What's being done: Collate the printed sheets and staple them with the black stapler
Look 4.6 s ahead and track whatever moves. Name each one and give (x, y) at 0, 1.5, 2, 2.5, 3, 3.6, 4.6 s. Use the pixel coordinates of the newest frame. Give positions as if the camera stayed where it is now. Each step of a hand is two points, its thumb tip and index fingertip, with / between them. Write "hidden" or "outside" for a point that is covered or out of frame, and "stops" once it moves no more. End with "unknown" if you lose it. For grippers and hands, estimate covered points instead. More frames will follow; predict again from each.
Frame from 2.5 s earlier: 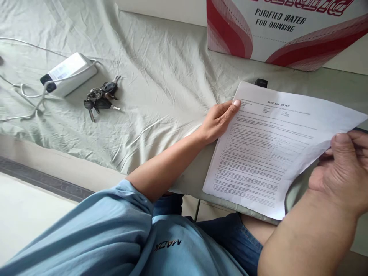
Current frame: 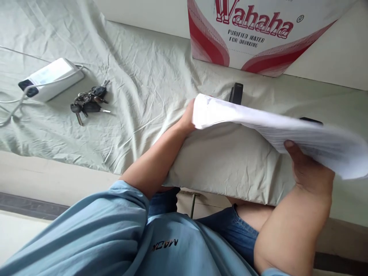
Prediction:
stack of printed white sheets: (276, 132) hidden (252, 162) (251, 160) (247, 163) (253, 158) (248, 164)
left hand: (222, 112)/(217, 107) (218, 113)/(222, 107) (228, 111)/(228, 108) (220, 114)/(225, 111) (220, 114)/(227, 115) (223, 106)/(235, 99) (237, 109)/(242, 103)

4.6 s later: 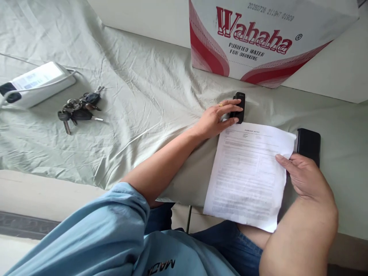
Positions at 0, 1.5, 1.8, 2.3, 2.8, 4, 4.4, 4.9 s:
stack of printed white sheets: (248, 176) (251, 157) (252, 155) (251, 156) (249, 140) (280, 127) (251, 166) (250, 176)
black stapler: (239, 107) (240, 98) stops
left hand: (238, 120)/(242, 114) (235, 97)/(226, 118) (235, 96)/(224, 118) (241, 104)/(226, 120) (224, 87)/(224, 106) (231, 104)/(223, 110) (238, 132)/(226, 133) (233, 131)/(231, 126)
right hand: (274, 155)/(273, 157) (286, 140)/(286, 139) (292, 139)/(299, 142) (289, 138)/(298, 141) (270, 161)/(276, 146) (290, 159)/(297, 148) (304, 164)/(292, 151) (272, 160)/(276, 164)

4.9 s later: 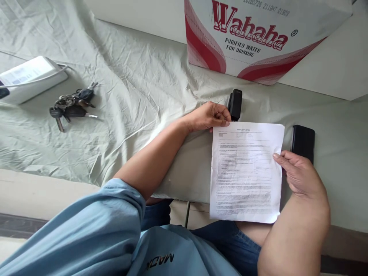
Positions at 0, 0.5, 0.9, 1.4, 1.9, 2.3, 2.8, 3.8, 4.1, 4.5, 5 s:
stack of printed white sheets: (246, 172) (247, 171) (247, 170) (248, 168) (248, 162) (247, 151) (248, 149) (247, 151) (247, 151) (244, 152) (246, 129)
black stapler: (235, 104) (235, 105) (234, 104) (235, 105) (234, 96) stops
left hand: (229, 128)/(227, 123) (223, 124)/(226, 114) (219, 116)/(227, 108) (221, 115)/(236, 113) (227, 96)/(227, 105) (239, 105)/(228, 109) (227, 89)/(225, 110) (229, 91)/(220, 112) (230, 92)/(223, 115) (238, 101)/(223, 117) (215, 80)/(219, 98)
right hand: (268, 155)/(271, 160) (268, 157)/(273, 161) (268, 154)/(274, 160) (273, 149)/(275, 152) (279, 149)/(277, 147) (274, 139)/(279, 138) unknown

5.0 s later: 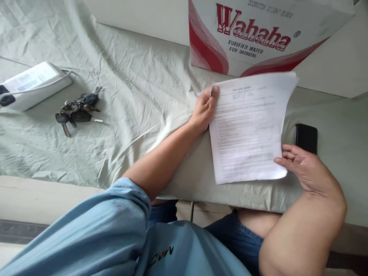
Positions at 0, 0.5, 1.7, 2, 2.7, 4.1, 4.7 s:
stack of printed white sheets: (250, 129) (288, 110) (247, 172) (245, 169) (246, 167) (241, 163) (245, 169)
left hand: (219, 81)/(222, 98) (229, 107)/(222, 95) (231, 135)/(226, 135) (231, 129)/(226, 128) (218, 112)/(219, 98) (216, 109)/(233, 103) (224, 100)/(229, 101)
right hand: (269, 159)/(272, 147) (335, 148)/(345, 147) (277, 148)/(269, 147) (264, 140)/(270, 153) (269, 141)/(283, 157) (268, 138)/(269, 146) (275, 143)/(273, 143)

